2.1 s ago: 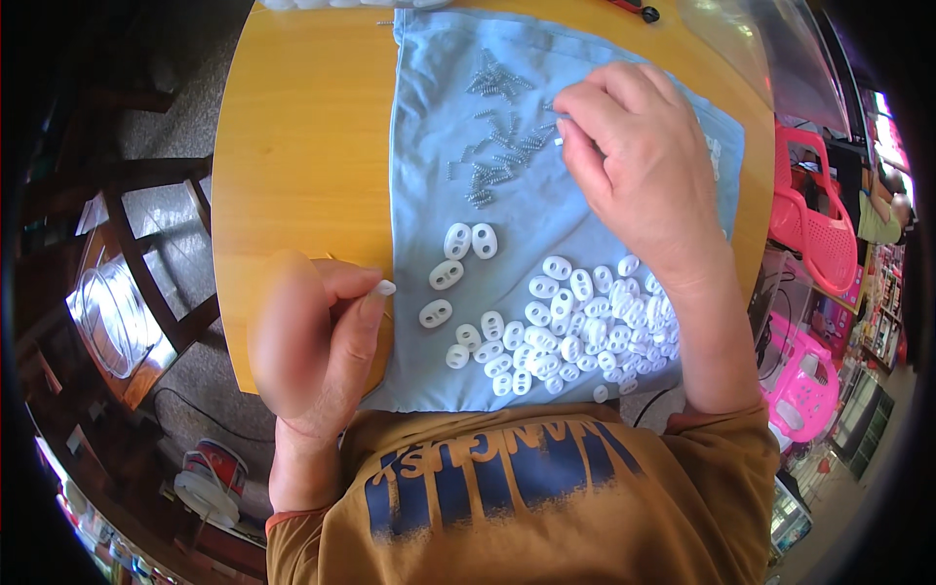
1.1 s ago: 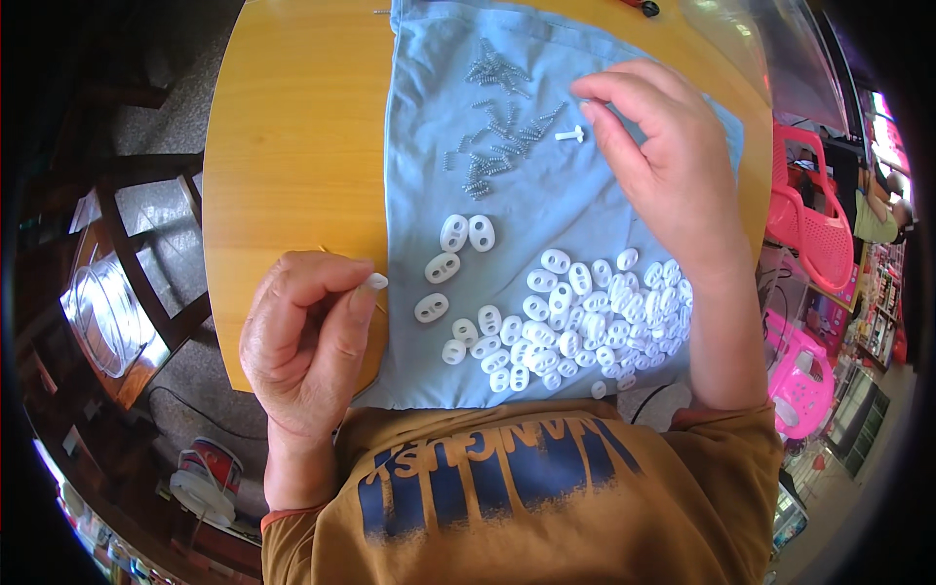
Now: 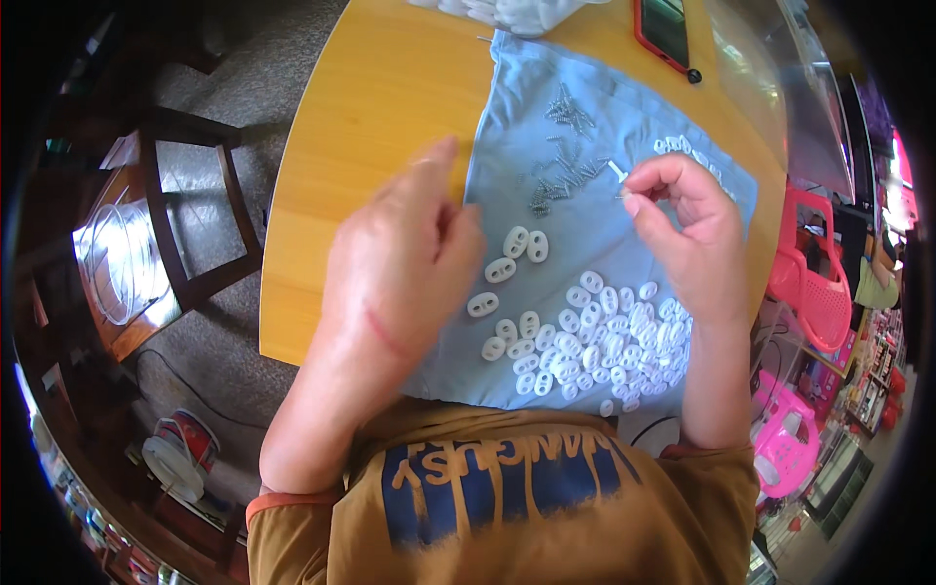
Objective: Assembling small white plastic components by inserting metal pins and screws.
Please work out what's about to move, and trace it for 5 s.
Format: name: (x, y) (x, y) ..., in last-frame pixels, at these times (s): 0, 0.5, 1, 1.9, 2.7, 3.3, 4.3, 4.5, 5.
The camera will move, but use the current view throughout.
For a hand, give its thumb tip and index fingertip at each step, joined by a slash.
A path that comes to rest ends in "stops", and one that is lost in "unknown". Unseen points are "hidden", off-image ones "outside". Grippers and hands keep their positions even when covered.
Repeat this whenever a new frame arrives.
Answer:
white plastic cord-lock insert: (405, 281) (472, 306) (537, 330) (519, 358) (512, 364) (480, 337) (511, 398) (514, 444) (507, 494)
small metal spring: hidden hidden (553, 349) (535, 365) (514, 351) (499, 340) (531, 401) (533, 446) (525, 495)
white oval two-hole shell: (537, 246) (537, 246) (537, 246) (537, 246) (537, 246) (537, 246) (576, 383) (568, 434) (547, 504)
left hand: (462, 219)/(452, 168) (510, 222)/(518, 175) (525, 349)/(538, 300) (509, 374)/(520, 340) (503, 377)/(516, 349) (475, 352)/(483, 316) (492, 407)/(510, 378) (496, 453)/(516, 420) (493, 497)/(510, 479)
right hand: (634, 198)/(637, 186) (636, 199)/(636, 180) (579, 354)/(582, 326) (552, 369)/(554, 354) (541, 371)/(539, 367) (562, 270)/(573, 253) (591, 392)/(580, 363) (589, 443)/(583, 419) (555, 510)/(553, 487)

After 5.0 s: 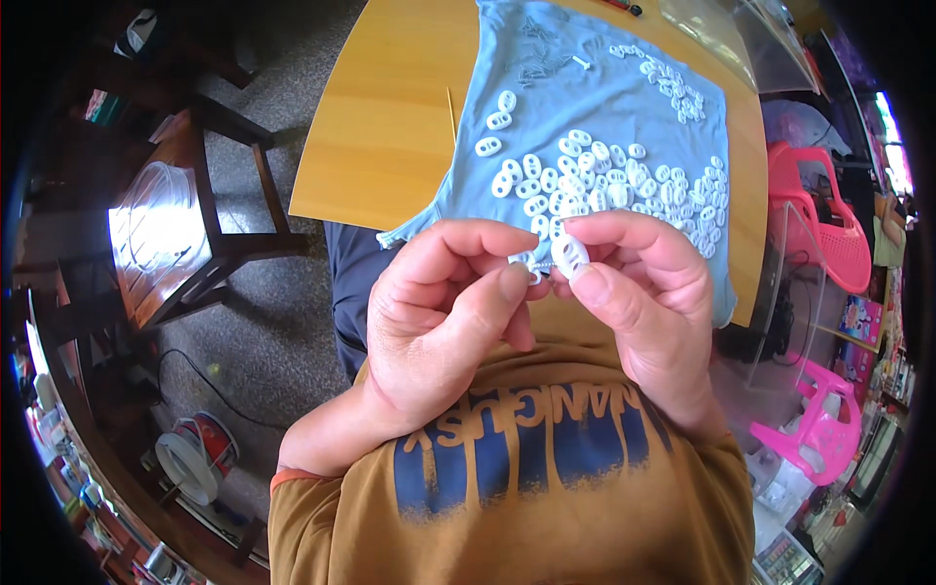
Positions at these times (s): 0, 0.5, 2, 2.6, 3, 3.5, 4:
white plastic cord-lock insert: (524, 266) (538, 322) (575, 352) (593, 369) (603, 382) (600, 375) (563, 276)
small metal spring: (544, 266) (557, 323) hidden hidden hidden hidden hidden
white oval two-hole shell: (570, 257) (579, 314) (592, 344) (606, 353) (611, 369) (606, 372) (569, 272)
left hand: (508, 274)/(523, 238) (525, 335)/(535, 296) (555, 370)/(575, 288) (564, 383)/(587, 318) (570, 399)/(598, 345) (576, 392)/(597, 347) (543, 290)/(556, 243)
right hand: (585, 282)/(570, 228) (580, 334)/(591, 291) (595, 369)/(599, 319) (603, 379)/(607, 323) (613, 397)/(604, 331) (617, 387)/(599, 341) (580, 300)/(578, 229)

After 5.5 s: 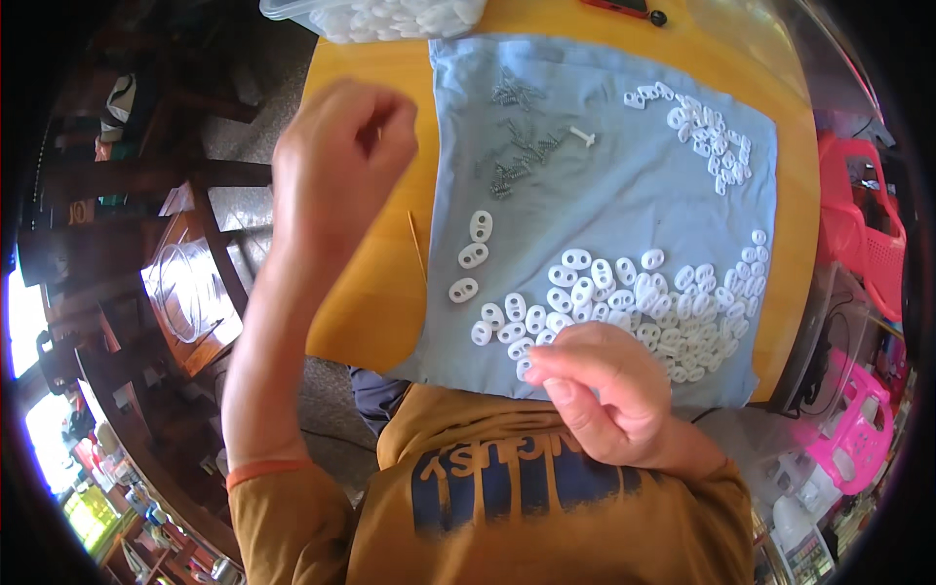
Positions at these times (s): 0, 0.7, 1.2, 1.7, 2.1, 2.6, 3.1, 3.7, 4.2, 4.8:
white plastic cord-lock insert: (633, 99) (633, 99) (633, 99) (642, 98) (624, 188) (564, 362) (535, 395) (532, 390) (544, 379) (533, 364)
small metal spring: hidden hidden hidden hidden hidden (579, 367) (559, 392) (557, 388) hidden hidden
left hand: (404, 118)/(402, 114) (503, 391)/(521, 374) (500, 280)/(526, 259) (629, 104)/(624, 92) (640, 115)/(638, 110) (545, 364)/(561, 332) (517, 402)/(531, 377) (518, 397)/(528, 376) (520, 384)/(531, 371) (521, 381)/(526, 362)
right hand: (549, 377)/(538, 351) (537, 402)/(531, 388) (558, 398)/(556, 388) (572, 397)/(585, 395) (585, 395)/(598, 392) (593, 378)/(588, 366) (563, 401)/(552, 392) (557, 396)/(554, 380) (553, 384)/(552, 375) (544, 376)/(547, 364)

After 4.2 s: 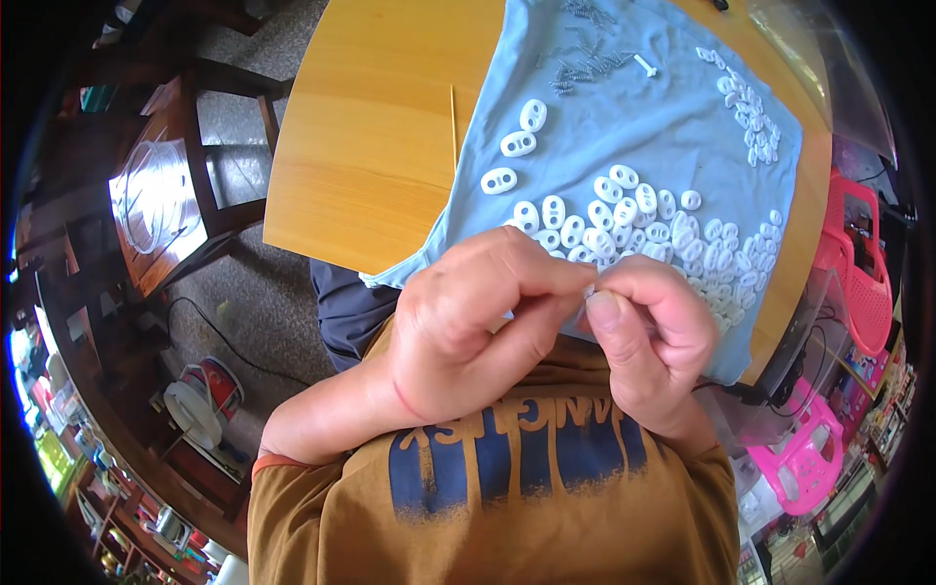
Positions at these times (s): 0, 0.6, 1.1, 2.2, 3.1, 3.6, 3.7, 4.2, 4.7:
white plastic cord-lock insert: (591, 290) (582, 269) (554, 248) (482, 281) (540, 394) (537, 446) (536, 455) (553, 461) (563, 477)
small metal spring: hidden hidden hidden (506, 288) (565, 396) (560, 449) (559, 458) (572, 465) hidden
white oval two-hole shell: (518, 143) (518, 143) (518, 143) (523, 155) (595, 406) (586, 457) (584, 466) (592, 474) (582, 473)
left hand: (558, 295)/(584, 274) (565, 288)/(577, 264) (537, 256)/(550, 228) (466, 288)/(477, 260) (520, 400)/(538, 364) (521, 451)/(536, 424) (521, 459)/(537, 434) (537, 468)/(556, 446) (545, 484)/(569, 454)
right hand: (595, 301)/(595, 291) (590, 287)/(597, 272) (573, 276)/(581, 242) (548, 166)/(547, 149) (608, 421)/(602, 370) (584, 455)/(595, 447) (582, 463)/(595, 459) (588, 468)/(604, 466) (585, 472)/(591, 464)

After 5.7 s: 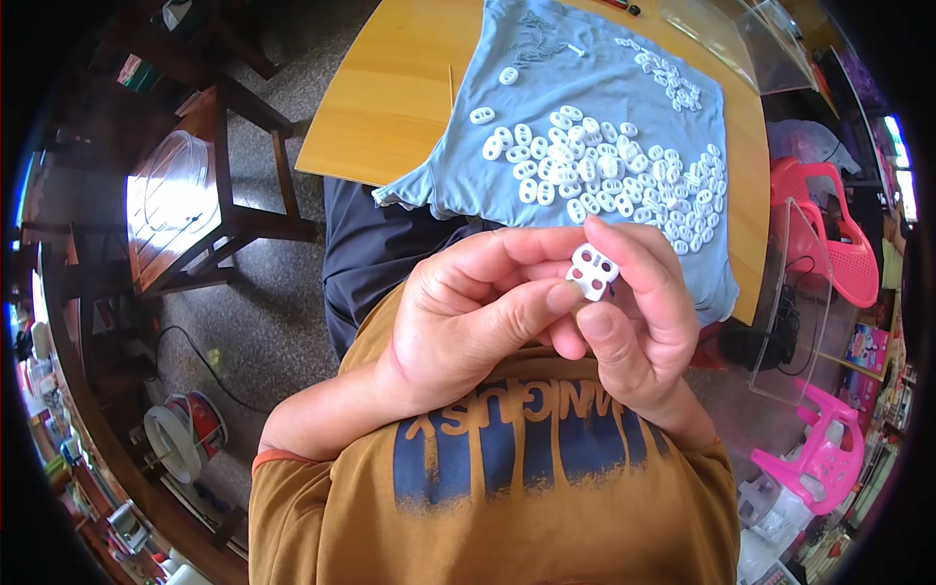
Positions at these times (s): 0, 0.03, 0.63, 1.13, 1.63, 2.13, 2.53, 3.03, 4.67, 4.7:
white plastic cord-lock insert: (586, 281) (586, 281) (587, 291) (569, 262) (478, 31) hidden hidden hidden hidden hidden
white oval two-hole shell: (597, 265) (596, 265) (593, 285) (575, 256) (481, 30) hidden hidden hidden hidden hidden
white plastic cord-lock insert: (622, 41) (622, 41) (622, 41) (622, 41) (622, 41) (622, 41) (622, 41) (622, 41) (448, 98) (449, 98)
left hand: (559, 292)/(581, 236) (558, 293)/(582, 237) (558, 321)/(578, 262) (542, 284)/(556, 228) (466, 30)/(473, 24) outside (576, 31)/(586, 24) (626, 59)/(631, 53) (449, 97)/(444, 87) (450, 98)/(445, 89)
right hand: (587, 299)/(589, 227) (588, 299)/(590, 227) (594, 309)/(580, 247) (583, 276)/(567, 218) (565, 198)/(567, 138) (549, 221)/(546, 184) (546, 231)/(549, 186) (556, 233)/(551, 192) (532, 61)/(524, 44) (530, 57)/(524, 42)

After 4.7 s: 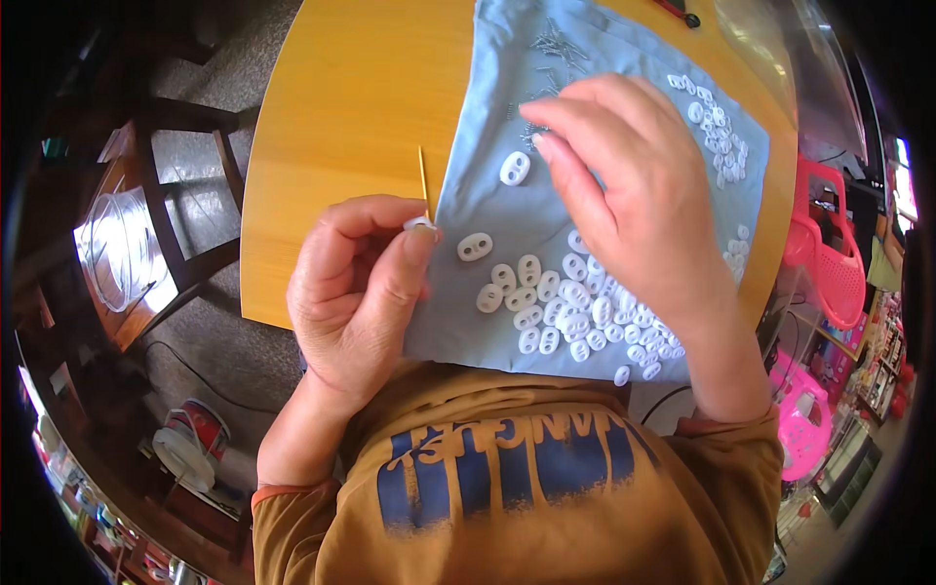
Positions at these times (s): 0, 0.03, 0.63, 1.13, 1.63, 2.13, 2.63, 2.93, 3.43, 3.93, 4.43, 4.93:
white plastic cord-lock insert: (420, 224) (421, 223) (429, 222) (416, 216) (548, 407) (558, 487) (568, 509) (574, 496) (577, 492) (576, 498) (575, 503) (574, 509)
small metal spring: hidden hidden hidden hidden (569, 397) (576, 479) (585, 500) (588, 494) (582, 493) hidden hidden hidden
left hand: (422, 240)/(412, 209) (424, 240)/(414, 210) (432, 236)/(426, 211) (425, 233)/(419, 202) (536, 411)/(548, 370) (540, 485)/(559, 460) (553, 509)/(570, 486) (557, 494)/(576, 476) (557, 481)/(576, 481) (550, 478)/(581, 484) (556, 482)/(576, 479) (561, 500)/(579, 485)
right hand: (554, 148)/(546, 121) (550, 135)/(544, 113) (524, 111)/(528, 107) (536, 110)/(541, 102) (583, 401)/(592, 376) (587, 471)/(594, 472) (591, 490)/(604, 505) (600, 480)/(612, 502) (596, 476)/(603, 509) (590, 483)/(601, 504) (595, 472)/(603, 495) (598, 477)/(602, 509)

